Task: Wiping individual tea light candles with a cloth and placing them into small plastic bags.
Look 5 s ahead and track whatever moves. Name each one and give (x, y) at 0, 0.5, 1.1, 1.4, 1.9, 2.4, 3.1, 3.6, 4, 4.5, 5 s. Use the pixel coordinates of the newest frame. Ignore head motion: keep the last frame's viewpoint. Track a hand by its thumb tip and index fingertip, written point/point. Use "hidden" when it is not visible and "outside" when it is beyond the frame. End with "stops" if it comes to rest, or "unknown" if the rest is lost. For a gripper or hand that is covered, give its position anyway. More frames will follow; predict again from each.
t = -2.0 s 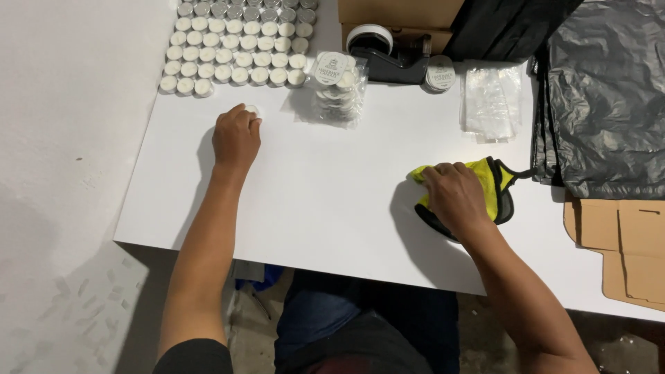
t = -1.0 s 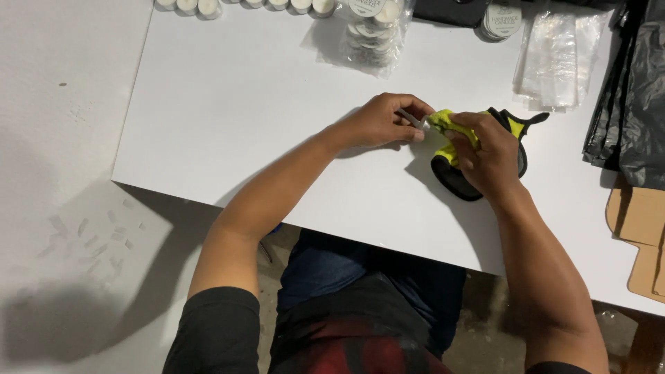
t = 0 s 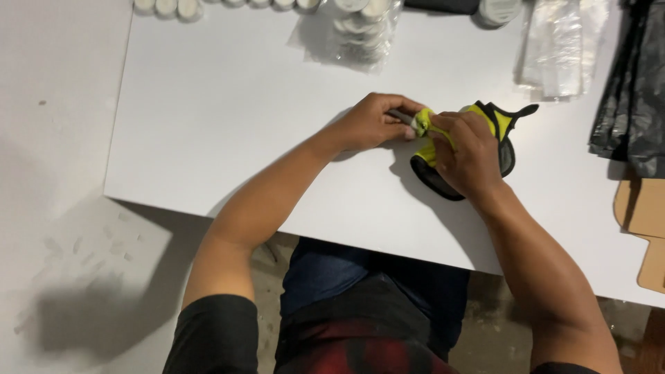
yellow cloth with black trim: (468, 145) (475, 149) (483, 135) (476, 132) (478, 133) (475, 136) (475, 138) (478, 131) (482, 132) (471, 143) (477, 135)
right hand: (434, 131)/(431, 119) (432, 137)/(427, 131) (439, 118)/(431, 110) (436, 121)/(426, 115) (436, 124)/(431, 116) (432, 137)/(421, 132) (431, 140)/(429, 128) (442, 120)/(438, 110) (447, 122)/(436, 117) (430, 141)/(422, 137) (437, 126)/(436, 116)

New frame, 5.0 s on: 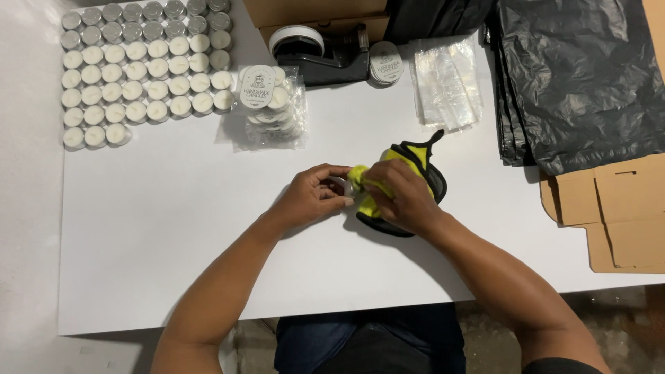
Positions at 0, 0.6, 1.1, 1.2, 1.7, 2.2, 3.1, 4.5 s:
left hand: (350, 209)/(352, 174) (351, 201)/(354, 178) (352, 209)/(353, 185) (353, 216)/(355, 188) (353, 205)/(354, 179) (352, 213)/(353, 179) (353, 207)/(355, 181) (348, 206)/(357, 185)
right hand: (367, 185)/(363, 178) (374, 186)/(363, 179) (367, 203)/(349, 205) (376, 182)/(365, 178) (365, 204)/(350, 203) (372, 192)/(362, 187) (373, 190)/(363, 183) (368, 203)/(357, 202)

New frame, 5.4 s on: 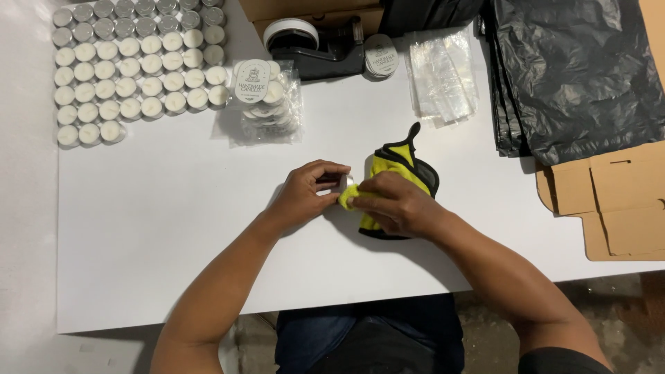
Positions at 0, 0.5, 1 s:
right hand: (361, 203)/(351, 203) (368, 184)/(357, 181) (366, 186)/(361, 180)

